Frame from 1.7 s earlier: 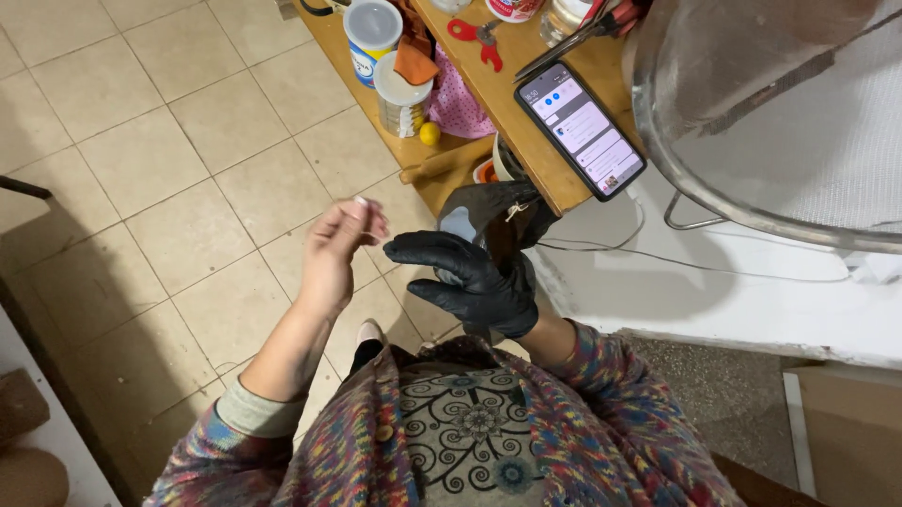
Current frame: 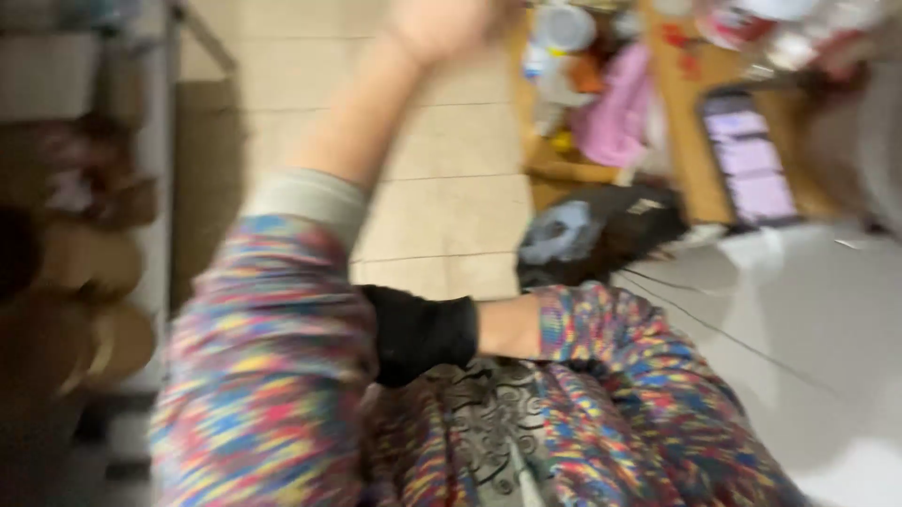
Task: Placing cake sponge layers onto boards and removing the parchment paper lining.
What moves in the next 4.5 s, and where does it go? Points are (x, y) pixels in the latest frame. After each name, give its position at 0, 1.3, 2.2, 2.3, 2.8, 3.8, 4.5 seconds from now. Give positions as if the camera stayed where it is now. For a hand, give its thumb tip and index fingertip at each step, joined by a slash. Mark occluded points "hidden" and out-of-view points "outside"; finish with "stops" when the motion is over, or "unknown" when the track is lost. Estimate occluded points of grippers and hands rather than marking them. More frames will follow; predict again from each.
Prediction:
left hand: (505, 26)/(504, 16) outside outside outside outside outside outside
right hand: (363, 360)/(356, 337) outside outside outside outside outside outside

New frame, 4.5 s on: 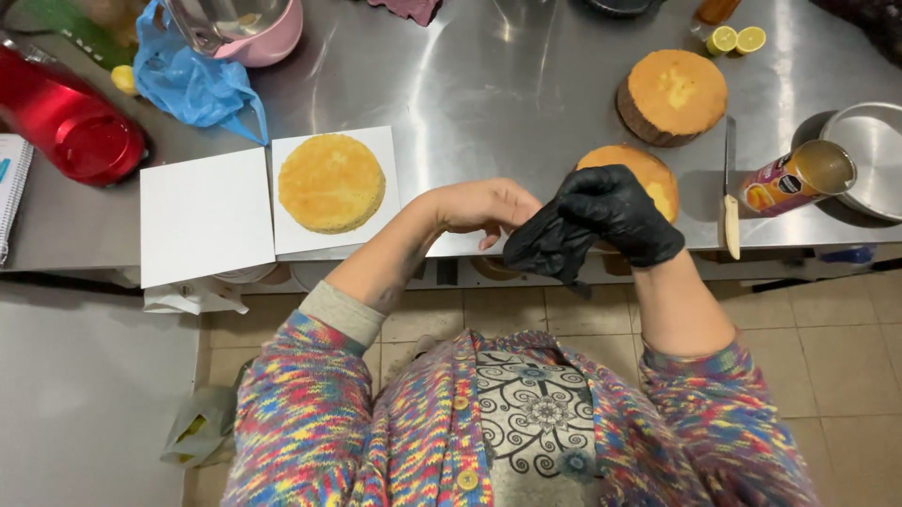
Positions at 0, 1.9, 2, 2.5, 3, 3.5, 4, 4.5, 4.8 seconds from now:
white square cake board: (207, 217) (207, 217) (207, 217) (207, 217) (197, 216) (356, 144) (502, 168) (520, 141) (520, 141)
round sponge cake layer: (630, 190) (630, 190) (630, 190) (630, 190) (630, 190) (630, 190) (630, 190) (630, 191) (661, 144)
brown parchment paper lining: (574, 200) (574, 200) (574, 200) (574, 200) (574, 200) (574, 200) (607, 172) (641, 142) (669, 118)
left hand: (537, 196)/(536, 223) (638, 358)/(708, 278) (644, 362)/(699, 296) (282, 207)/(275, 188) (141, 263)/(153, 260) (304, 235)/(305, 214) (449, 216)/(473, 243) (584, 168)/(578, 172) (616, 122)/(614, 107)
right hand: (568, 205)/(568, 206) (478, 277)/(500, 267) (483, 266)/(494, 261) (462, 259)/(450, 274) (500, 254)/(486, 262) (696, 203)/(685, 208) (682, 184)/(675, 175) (702, 182)/(670, 189) (743, 167)/(725, 156)

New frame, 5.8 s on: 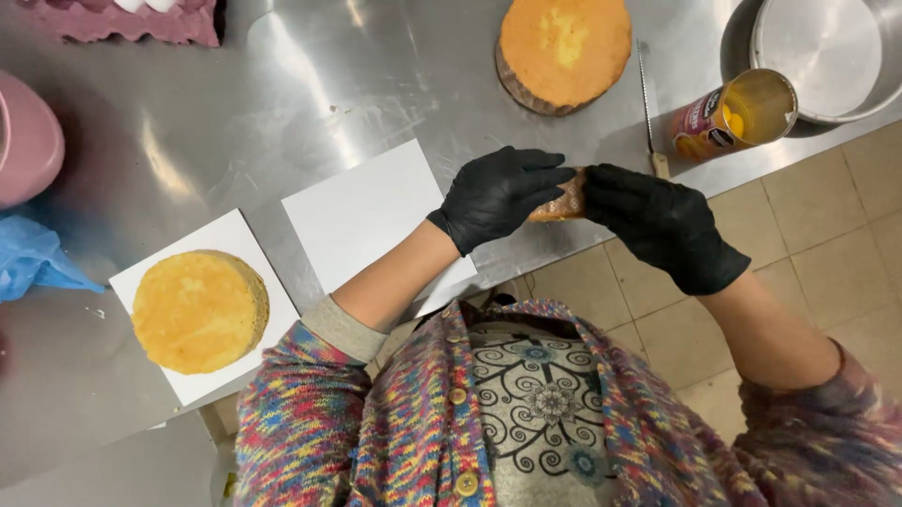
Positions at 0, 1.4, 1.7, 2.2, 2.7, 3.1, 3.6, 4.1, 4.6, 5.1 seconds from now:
round sponge cake layer: (550, 197) (557, 189) (564, 182) (562, 181) (561, 178) (559, 174) (547, 182) (540, 209) (498, 189) (495, 195)
brown parchment paper lining: (561, 193) (583, 158) (579, 143) (570, 135) (568, 133) (600, 128) (586, 135) (641, 124) (562, 138) (570, 166)
left hand: (554, 198)/(565, 174) (574, 185)/(578, 144) (570, 175)/(569, 165) (551, 158)/(552, 148) (553, 153)/(546, 152) (538, 176)/(536, 164) (527, 187)/(518, 159) (558, 218)/(554, 183) (477, 168)/(484, 149) (468, 156)/(479, 144)
right hand: (601, 203)/(589, 179) (596, 183)/(591, 156) (587, 177)/(582, 149) (594, 169)/(579, 148) (588, 165)/(576, 140) (626, 119)/(621, 115) (601, 164)/(593, 144) (668, 82)/(661, 75) (575, 162)/(564, 148) (580, 165)/(572, 159)

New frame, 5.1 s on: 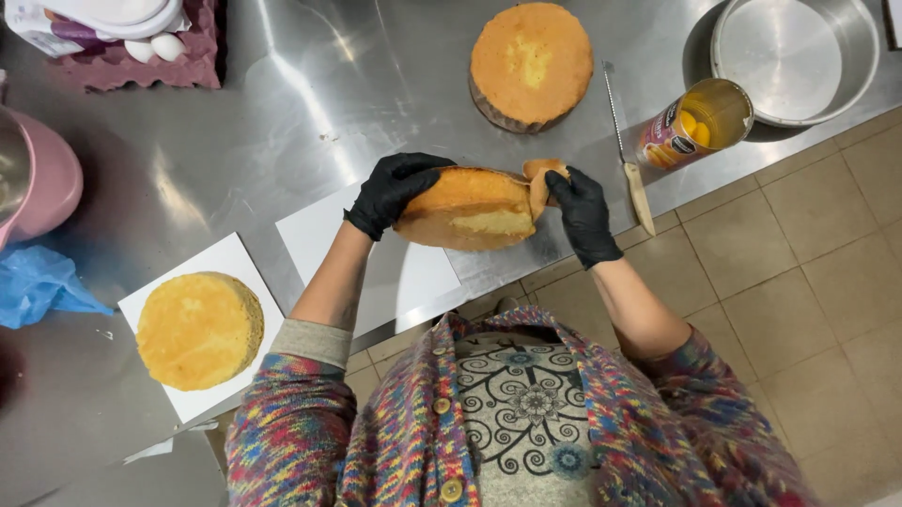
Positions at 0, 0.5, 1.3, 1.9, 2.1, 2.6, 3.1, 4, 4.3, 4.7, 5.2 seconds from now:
round sponge cake layer: (467, 208) (524, 218) (501, 204) (485, 203) (470, 199) (459, 197) (463, 194) (460, 196) (458, 196) (461, 195) (514, 192)
brown parchment paper lining: (543, 180) (573, 169) (546, 207) (563, 179) (548, 161) (540, 144) (534, 146) (553, 167) (558, 161) (554, 163) (572, 171)
left hand: (438, 174)/(449, 163) (546, 195)/(525, 187) (512, 174)/(514, 164) (495, 185)/(486, 174) (468, 181)/(461, 171) (498, 182)/(496, 166) (502, 184)/(498, 170) (458, 164)/(455, 162) (455, 164)/(450, 166) (444, 163)/(442, 164) (574, 172)/(553, 163)
right hand: (551, 179)/(545, 174) (599, 139)/(581, 133) (543, 211)/(555, 178) (616, 136)/(611, 133) (618, 152)/(606, 156) (510, 179)/(516, 160) (529, 142)/(529, 129) (562, 181)/(578, 165) (503, 194)/(513, 185) (540, 178)/(538, 172) (585, 156)/(579, 163)

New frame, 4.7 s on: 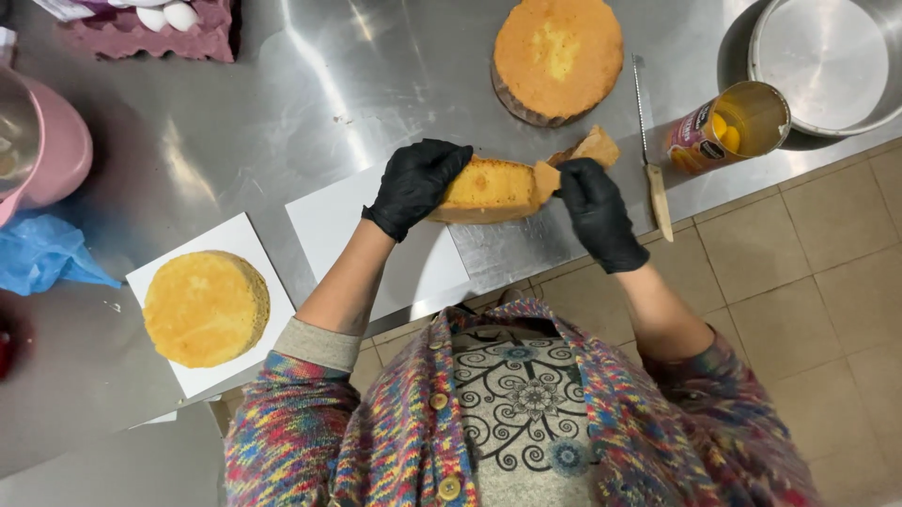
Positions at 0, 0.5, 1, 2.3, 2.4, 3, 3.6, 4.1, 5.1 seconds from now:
round sponge cake layer: (481, 190) (536, 191) (498, 164) (491, 167) (490, 163) (464, 152) (384, 253) (374, 238) (373, 240)
brown parchment paper lining: (578, 161) (596, 170) (609, 169) (563, 164) (574, 167) (589, 180) (579, 183) stops
left hand: (465, 157)/(462, 156) (602, 175)/(579, 163) (477, 117)/(482, 125) (518, 215)/(529, 120) (507, 202)/(530, 115) (468, 155)/(417, 72) (341, 272)/(316, 245) (293, 246)/(302, 224) (373, 248)/(336, 212)
right hand: (564, 177)/(563, 171) (613, 157)/(606, 163) (693, 165)/(669, 157) (625, 175)/(622, 191) (641, 180)/(638, 192) (647, 198)/(646, 201) (444, 266)/(436, 218) (423, 248)/(430, 224) (429, 248)/(437, 213)

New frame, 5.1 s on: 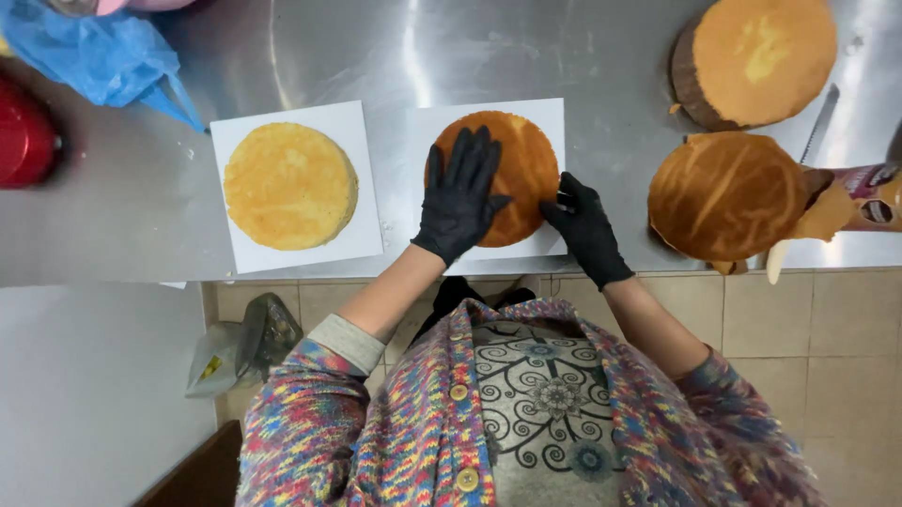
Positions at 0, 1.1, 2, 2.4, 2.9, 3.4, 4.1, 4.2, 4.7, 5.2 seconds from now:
left hand: (501, 187)/(485, 135) (630, 361)/(638, 356) outside outside outside outside outside outside outside outside
right hand: (543, 207)/(560, 175) outside outside outside outside outside outside outside outside outside

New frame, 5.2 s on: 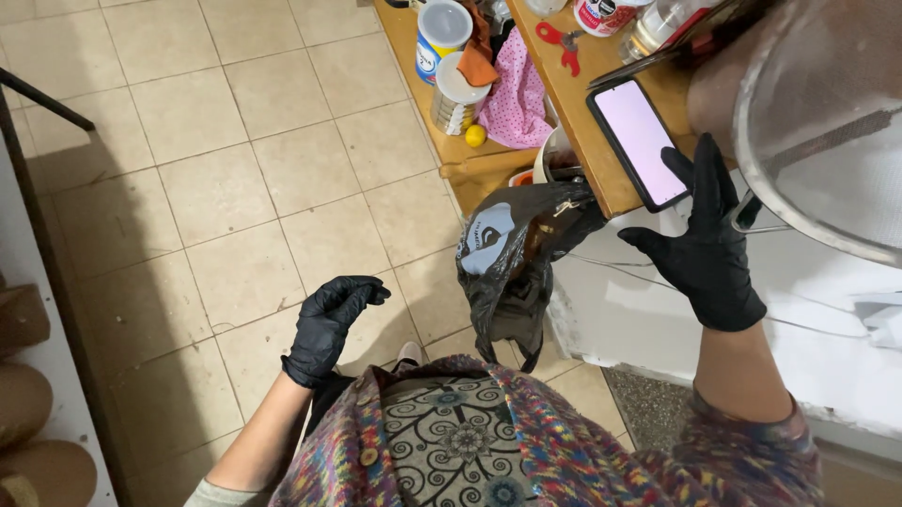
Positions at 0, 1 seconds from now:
right hand: (618, 238)/(706, 142) (620, 239)/(664, 172)

